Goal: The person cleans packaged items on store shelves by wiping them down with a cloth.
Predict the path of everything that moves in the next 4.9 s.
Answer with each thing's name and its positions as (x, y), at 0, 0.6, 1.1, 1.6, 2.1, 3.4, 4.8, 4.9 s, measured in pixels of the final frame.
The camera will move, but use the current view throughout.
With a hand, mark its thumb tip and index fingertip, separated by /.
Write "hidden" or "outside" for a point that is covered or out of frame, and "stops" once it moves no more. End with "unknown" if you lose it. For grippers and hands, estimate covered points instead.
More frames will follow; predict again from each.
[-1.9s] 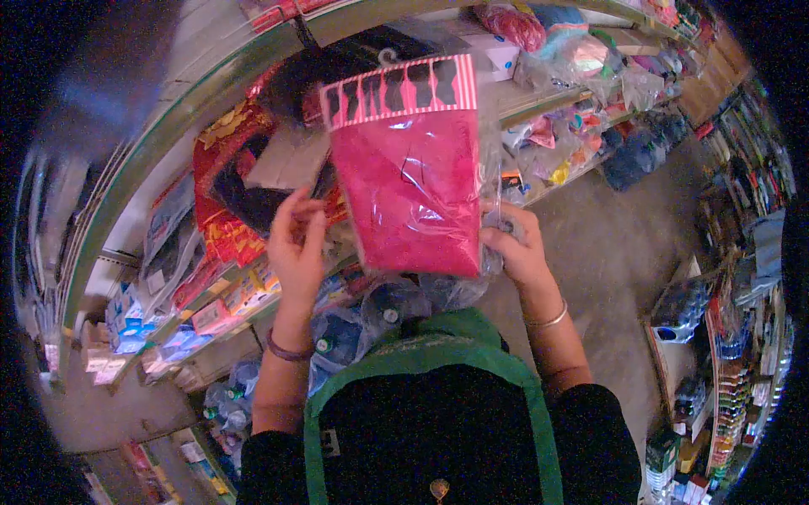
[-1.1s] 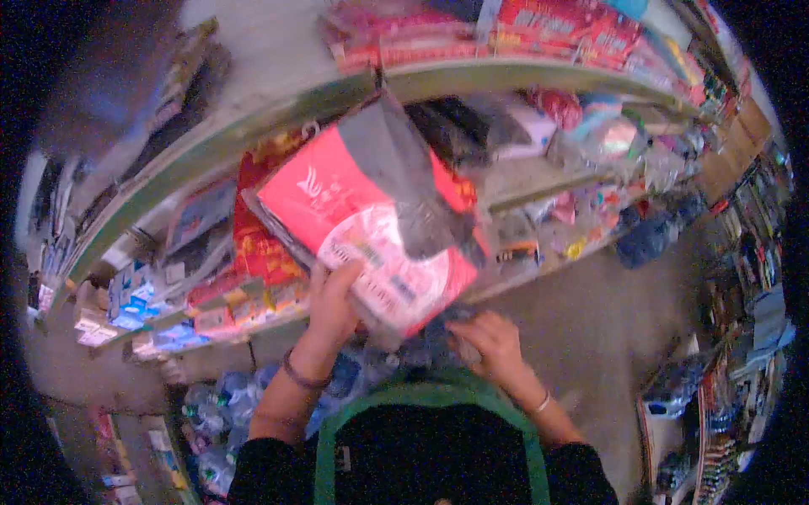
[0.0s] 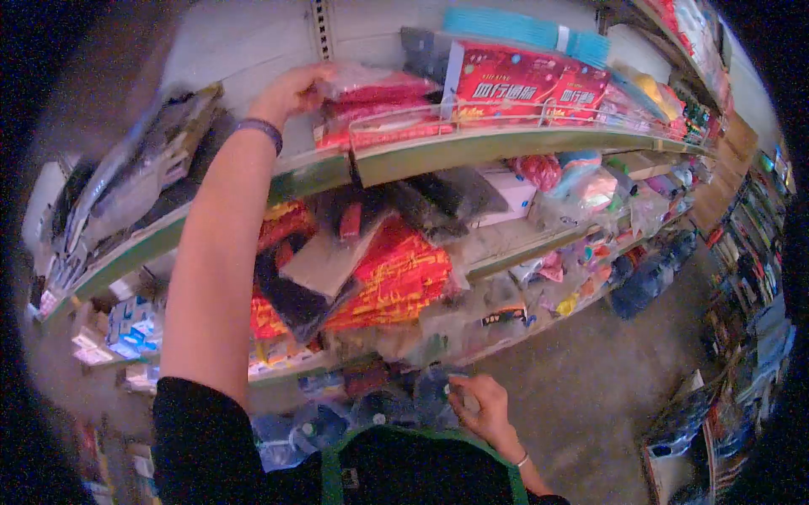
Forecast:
pink garment in plastic package: (377, 83) (366, 120) (366, 120) (366, 120) hidden hidden hidden hidden
grey cleaning cloth: (465, 401) (459, 398) (438, 403) (435, 408) (443, 393) (384, 324) (550, 350) (552, 346)
dark purple garment in red-topped plastic package: (297, 293) (297, 293) (280, 297) (280, 299) (236, 327) (377, 387) (438, 370) (437, 376)
left hand: (333, 69)/(331, 74) (303, 248)/(299, 236) (267, 284)/(262, 285) (265, 288)/(261, 286) (228, 339)/(229, 304) (366, 387)/(379, 330) (373, 360)/(398, 311) (377, 367)/(402, 316)
right hand: (457, 394)/(457, 381) (452, 391)/(454, 377) (428, 397)/(428, 382) (424, 403)/(425, 388) (443, 375)/(444, 361) (377, 367)/(372, 327) (570, 338)/(563, 318) (565, 338)/(558, 320)

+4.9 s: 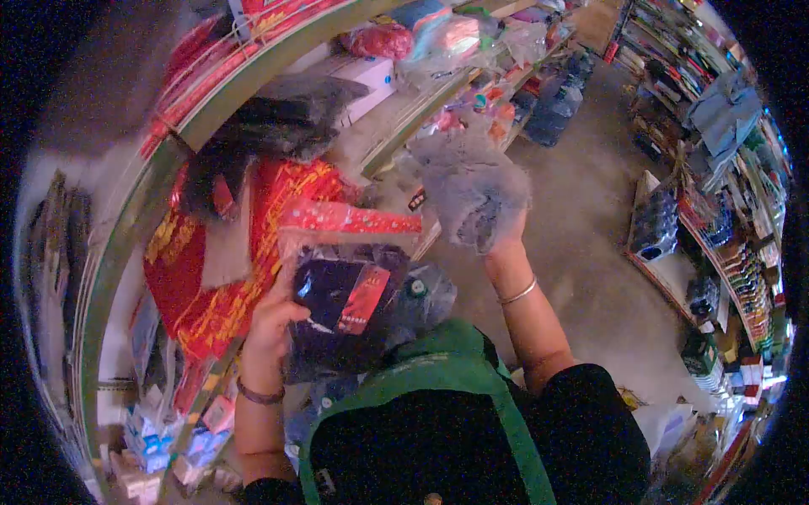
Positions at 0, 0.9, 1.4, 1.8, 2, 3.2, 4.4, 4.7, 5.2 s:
grey cleaning cloth: (473, 189) (435, 213) (424, 221) (424, 214) (441, 193) (429, 223) (413, 245) (383, 256) (375, 232)
dark purple garment in red-topped plastic package: (344, 290) (352, 310) (352, 310) (352, 311) (352, 313) (351, 315) stops
left hand: (302, 316)/(299, 248) (318, 331)/(322, 269) (319, 334)/(330, 279) (320, 334)/(328, 278) (319, 335)/(327, 278) (318, 334)/(328, 281) (325, 338)/(340, 284) stops
right hand: (482, 174)/(463, 160) (469, 185)/(446, 167) (426, 228)/(418, 196) (441, 207)/(423, 171) (453, 181)/(436, 168) (442, 199)/(418, 192) (422, 274)/(401, 250) (387, 278)/(374, 266) (367, 254)/(367, 239)

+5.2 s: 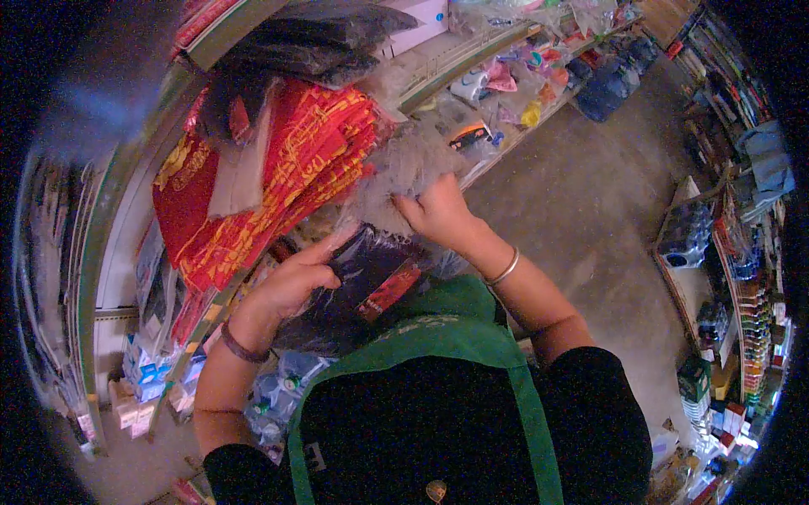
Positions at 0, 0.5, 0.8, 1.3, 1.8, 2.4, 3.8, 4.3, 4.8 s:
grey cleaning cloth: (404, 174) (490, 125) (492, 173) (409, 198) (397, 180) (472, 167) (365, 199) (446, 144) (394, 193)
dark purple garment in red-topped plastic package: (363, 271) (356, 279) (351, 265) (361, 277) (366, 286) (339, 267) (335, 277) (335, 268) (324, 262)
left hand: (333, 289)/(360, 234) (315, 306)/(344, 243) (308, 295)/(334, 230) (326, 302)/(361, 236) (332, 296)/(354, 241) (295, 293)/(320, 237) (299, 299)/(320, 241) (284, 300)/(308, 249) (284, 291)/(305, 232)
right hand: (392, 198)/(394, 180) (479, 130)/(478, 125) (493, 167)/(501, 142) (420, 254)/(395, 202) (380, 190)/(380, 150) (456, 156)/(447, 125) (353, 213)/(341, 168) (439, 139)/(420, 119) (384, 221)/(370, 181)

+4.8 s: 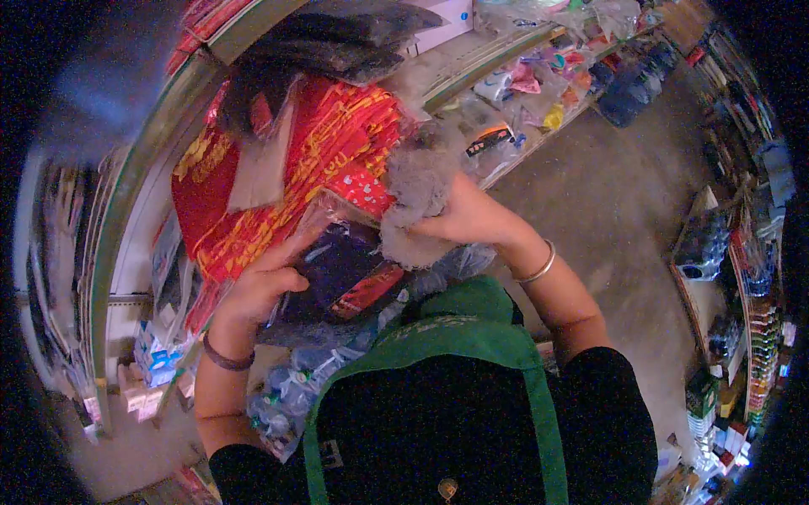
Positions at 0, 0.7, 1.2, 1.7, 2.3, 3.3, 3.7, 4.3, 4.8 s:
grey cleaning cloth: (417, 196) (439, 223) (455, 205) (449, 154) (336, 192) (410, 243) (324, 145) (305, 162) (370, 246)
dark purple garment in red-topped plastic package: (344, 261) (335, 266) (321, 254) (334, 245) (327, 181) (251, 152) (277, 151) (308, 152) (303, 139)
left hand: (303, 290)/(326, 230) (285, 287)/(297, 223) (259, 280)/(269, 219) (271, 280)/(277, 215) (247, 194)/(298, 164) (174, 204)/(183, 158) (252, 184)/(273, 141) (224, 202)/(288, 137) (239, 166)/(260, 125)
right hand: (407, 224)/(394, 183) (443, 239)/(419, 201) (455, 219)/(445, 184) (448, 144)/(454, 120) (312, 272)/(291, 236) (380, 242)/(380, 234) (288, 208)/(278, 168) (280, 240)/(274, 205) (355, 286)/(342, 258)

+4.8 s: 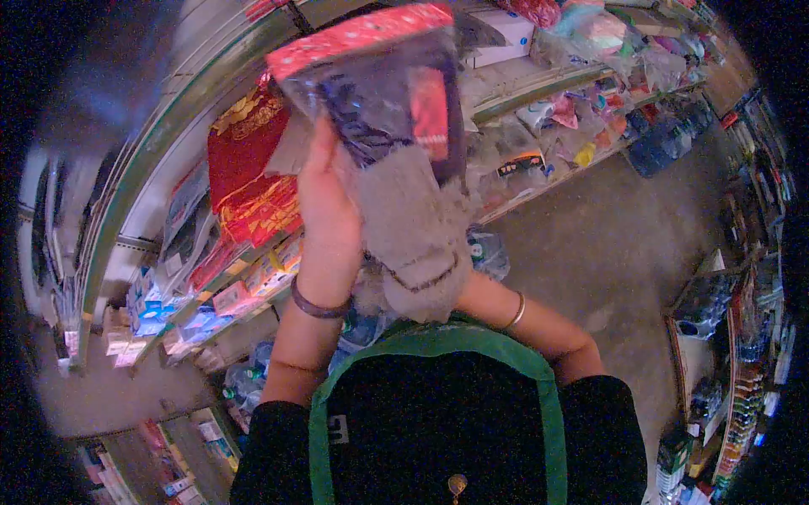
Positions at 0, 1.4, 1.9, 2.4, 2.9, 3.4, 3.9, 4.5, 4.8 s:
grey cleaning cloth: (411, 234) (419, 144) (502, 142) (471, 159) (543, 157) (376, 311) (159, 299) (87, 249) (146, 317)
dark purple garment in red-topped plastic package: (386, 114) (309, 129) (294, 138) (304, 139) (372, 135) (282, 237) (254, 240) (231, 275) (253, 300)
left hand: (315, 121)/(348, 89) (278, 187)/(330, 138) (243, 175)/(284, 127) (236, 180)/(286, 130) (262, 191)/(281, 160) (260, 195)/(268, 175) (222, 242)/(227, 219) (210, 256)/(214, 230) (209, 243)/(213, 216)
right hand: (389, 268)/(381, 239) (396, 215)/(386, 154) (470, 171)/(467, 143) (446, 174)/(441, 154) (448, 181)/(450, 149) (353, 322)/(322, 310) (181, 320)/(141, 314) (144, 345)/(106, 310) (182, 297)/(112, 291)

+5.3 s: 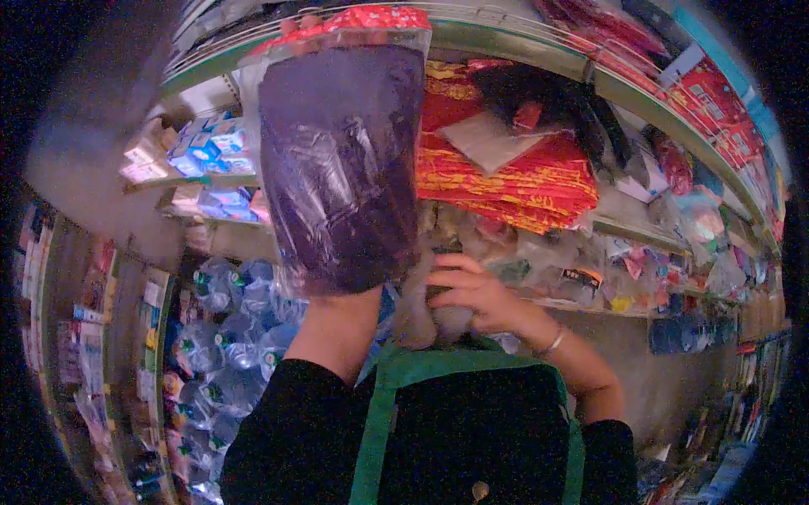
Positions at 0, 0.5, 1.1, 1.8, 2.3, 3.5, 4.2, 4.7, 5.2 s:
grey cleaning cloth: (423, 303) (322, 219) (495, 196) (429, 209) (439, 226) (381, 62) (521, 231) (579, 172) (652, 48)
dark purple garment in red-topped plastic package: (341, 158) (396, 140) (352, 155) (350, 156) (368, 162) (417, 189) (484, 39) (630, 41) outside
left hand: (376, 171)/(392, 151) (370, 197)/(377, 169) (369, 170)/(374, 144) (433, 186)/(429, 189) (434, 173)/(446, 170) (426, 123)/(439, 122) outside unknown
right hand: (463, 321)/(433, 300) (355, 307)/(318, 292) (519, 206)/(507, 187) (464, 231)/(452, 226) (453, 254)/(444, 228) (435, 69)/(413, 48) (519, 250)/(556, 176) (623, 130)/(627, 110) (657, 16)/(639, 17)

